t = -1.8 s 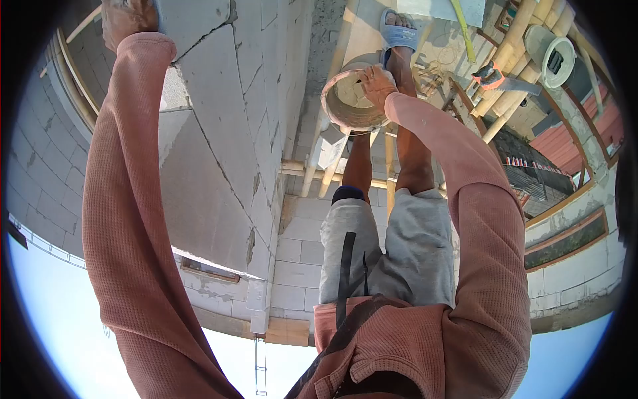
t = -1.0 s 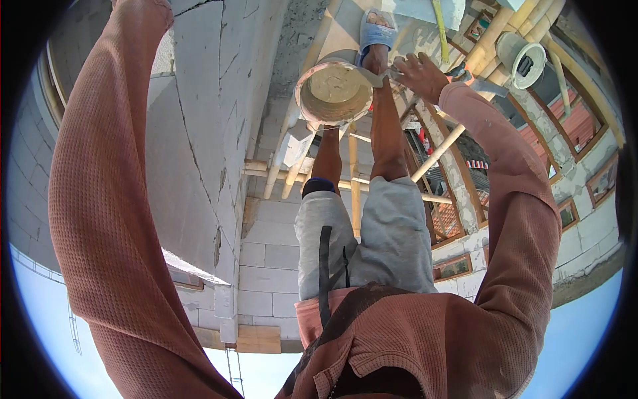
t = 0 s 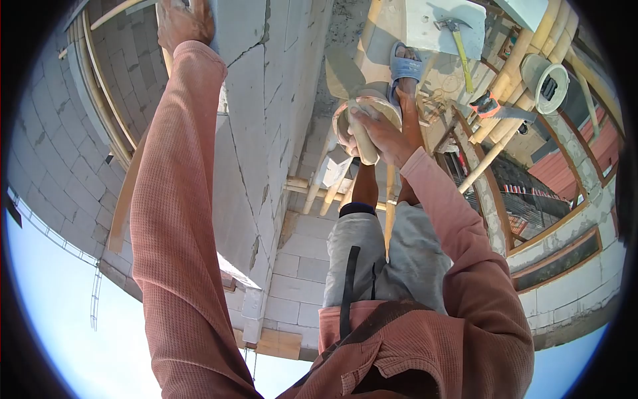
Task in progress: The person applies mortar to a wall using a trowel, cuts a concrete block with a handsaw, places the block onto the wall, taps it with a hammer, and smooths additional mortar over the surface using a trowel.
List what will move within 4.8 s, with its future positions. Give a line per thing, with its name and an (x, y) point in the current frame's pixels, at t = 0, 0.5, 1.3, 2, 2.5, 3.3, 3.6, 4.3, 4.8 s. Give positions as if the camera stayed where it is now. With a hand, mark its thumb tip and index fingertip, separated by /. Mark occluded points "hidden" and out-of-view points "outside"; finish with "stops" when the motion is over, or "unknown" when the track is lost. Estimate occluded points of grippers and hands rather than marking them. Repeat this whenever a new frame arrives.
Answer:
pointed trowel with wooden handle: (349, 88) (268, 8) outside (375, 98) (376, 60) hidden hidden outside (178, 65)
right hand: (352, 109)/(352, 115) (251, 10)/(248, 21) outside (399, 140)/(399, 117) unknown

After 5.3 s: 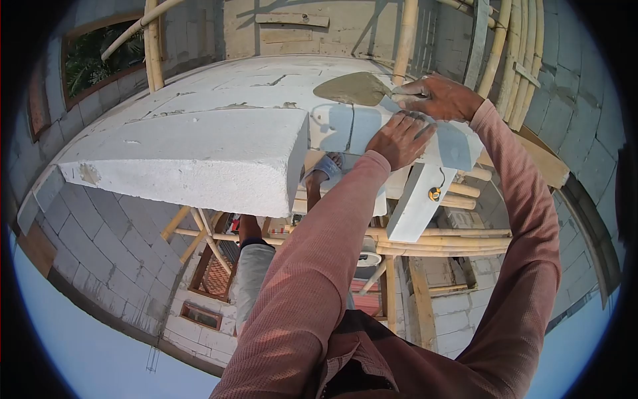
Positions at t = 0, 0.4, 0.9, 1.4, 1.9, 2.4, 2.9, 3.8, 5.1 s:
pointed trowel with wooden handle: (363, 90) (287, 73) (261, 89) (334, 91) (186, 103) (105, 128) (193, 81) (103, 127) (84, 169)
left hand: (423, 148)/(431, 126) (418, 147)/(425, 129) (420, 147)/(425, 132) (422, 148)/(429, 132) (102, 197)/(81, 196) (103, 186)/(82, 182) (110, 189)/(85, 181) (103, 187)/(81, 181) (79, 195)/(78, 188)
right hand: (404, 104)/(401, 88) (323, 86)/(325, 73) (306, 95)/(304, 74) (374, 112)/(384, 94) (195, 110)/(212, 99) (104, 137)/(116, 123) (197, 81)/(209, 75) (104, 130)/(117, 115) (98, 204)/(98, 188)

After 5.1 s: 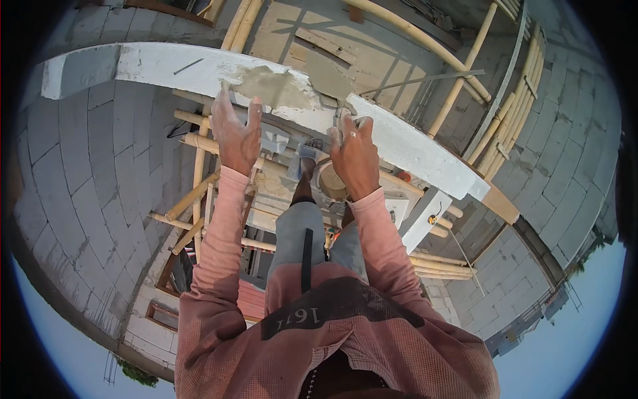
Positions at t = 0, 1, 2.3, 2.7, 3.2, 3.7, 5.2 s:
pointed trowel with wooden handle: (333, 86) (352, 114) (314, 74) (322, 80) (319, 69) (329, 79) (404, 103)
left hand: (262, 102)/(220, 90) (311, 106)/(299, 80) (269, 65)/(248, 41) stops
right hand: (336, 138)/(346, 121) (358, 169)/(366, 145) (342, 75)/(338, 69) (364, 77)/(355, 72) (351, 73)/(348, 67) (373, 81)/(365, 76) (429, 116)/(437, 125)

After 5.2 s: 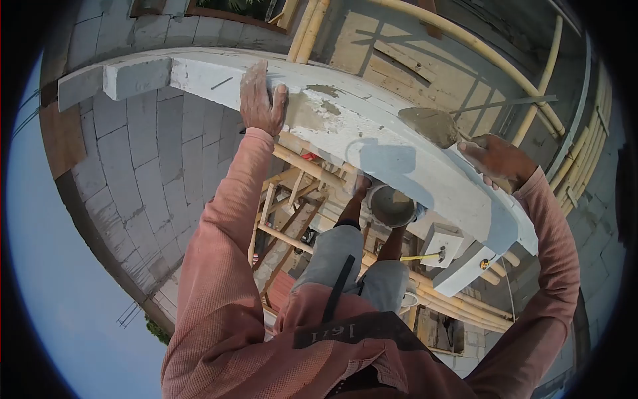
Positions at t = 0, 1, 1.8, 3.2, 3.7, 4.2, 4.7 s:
pointed trowel with wooden handle: (439, 129) (420, 284) (496, 249) (480, 242) (479, 251) (482, 248) (492, 246)
left hand: (285, 86)/(265, 62) (455, 187)/(460, 139) (510, 206)/(502, 185) (514, 221)/(507, 197) stops
right hand: (466, 147)/(479, 160) (402, 306)/(393, 299) (475, 264)/(477, 259) (453, 259)/(464, 252) (464, 266)/(457, 258) (461, 264)/(465, 255) (465, 261)/(476, 257)

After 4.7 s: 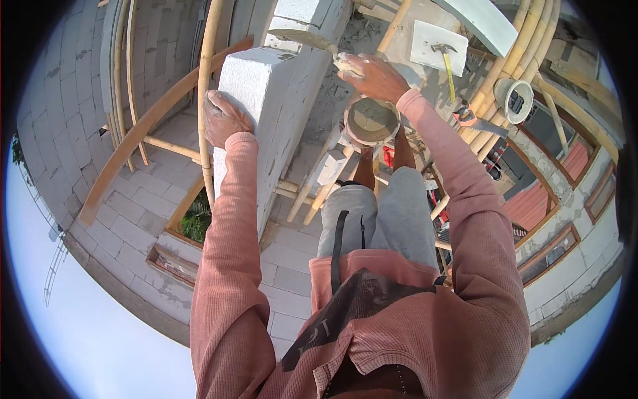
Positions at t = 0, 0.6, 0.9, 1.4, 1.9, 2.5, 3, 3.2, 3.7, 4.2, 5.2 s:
pointed trowel with wooden handle: (311, 42) (341, 60) (316, 40) (376, 118) (393, 135) (401, 132) (397, 115) (380, 105) (306, 221) (285, 298) (333, 233)
pinkish bucket of mortar: (372, 120) (372, 120) (372, 120) (372, 120) (372, 120) (372, 122) (382, 115) (370, 124) (324, 185) (325, 217) (343, 241)
metal nail: (231, 261) (231, 261) (231, 261) (231, 261) (231, 261) (231, 261) (231, 261) (231, 261) (231, 261) (231, 261) (315, 204)
left hand: (214, 92)/(213, 94) (214, 93)/(214, 95) (215, 93)/(216, 95) (213, 93)/(210, 93) (352, 147)/(348, 138) (353, 135)/(354, 135) (365, 133)/(365, 133) (357, 148)/(356, 143) (348, 232)/(349, 227) (355, 260)/(357, 249) (360, 274)/(365, 267)
right hand: (345, 79)/(346, 54) (382, 88)/(379, 66) (350, 77)/(348, 57) (401, 149)/(403, 131) (400, 161)/(409, 153) (405, 153)/(407, 156) (413, 139)/(417, 128) (402, 124)/(402, 112) (331, 229)/(321, 208) (275, 300)/(264, 287) (228, 273)/(228, 265)

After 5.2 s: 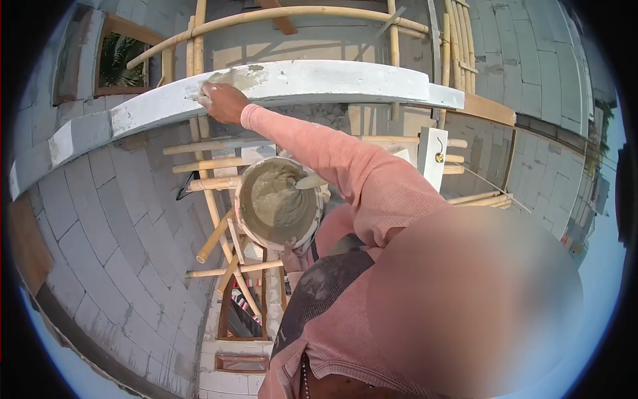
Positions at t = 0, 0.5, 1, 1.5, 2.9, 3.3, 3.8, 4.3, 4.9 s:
pointed trowel with wooden handle: (299, 186) (300, 159) (333, 151) (359, 163) (318, 168) (293, 185) (289, 177) (281, 207) (281, 233)
pinkish bucket of mortar: (278, 202) (275, 165) (316, 147) (326, 163) (292, 170) (288, 177) (282, 181) (276, 203) (269, 229)
metal nail: (334, 154) (395, 180) hidden hidden hidden hidden hidden hidden hidden
left hand: (287, 239)/(291, 237) (260, 206)/(261, 207) (285, 172)/(286, 177) (318, 205)/(320, 206) (305, 215)/(303, 211) (303, 221)/(303, 213) (299, 221)/(301, 215) (300, 240)/(302, 235) (297, 257)/(302, 250)
right hand: (203, 99)/(209, 94) (389, 185)/(390, 181) (424, 255)/(418, 253) (393, 167)/(383, 153) (333, 173)/(322, 153) (338, 180)/(334, 173) (340, 169)/(333, 168) (322, 196)/(312, 181) (308, 218)/(307, 212)

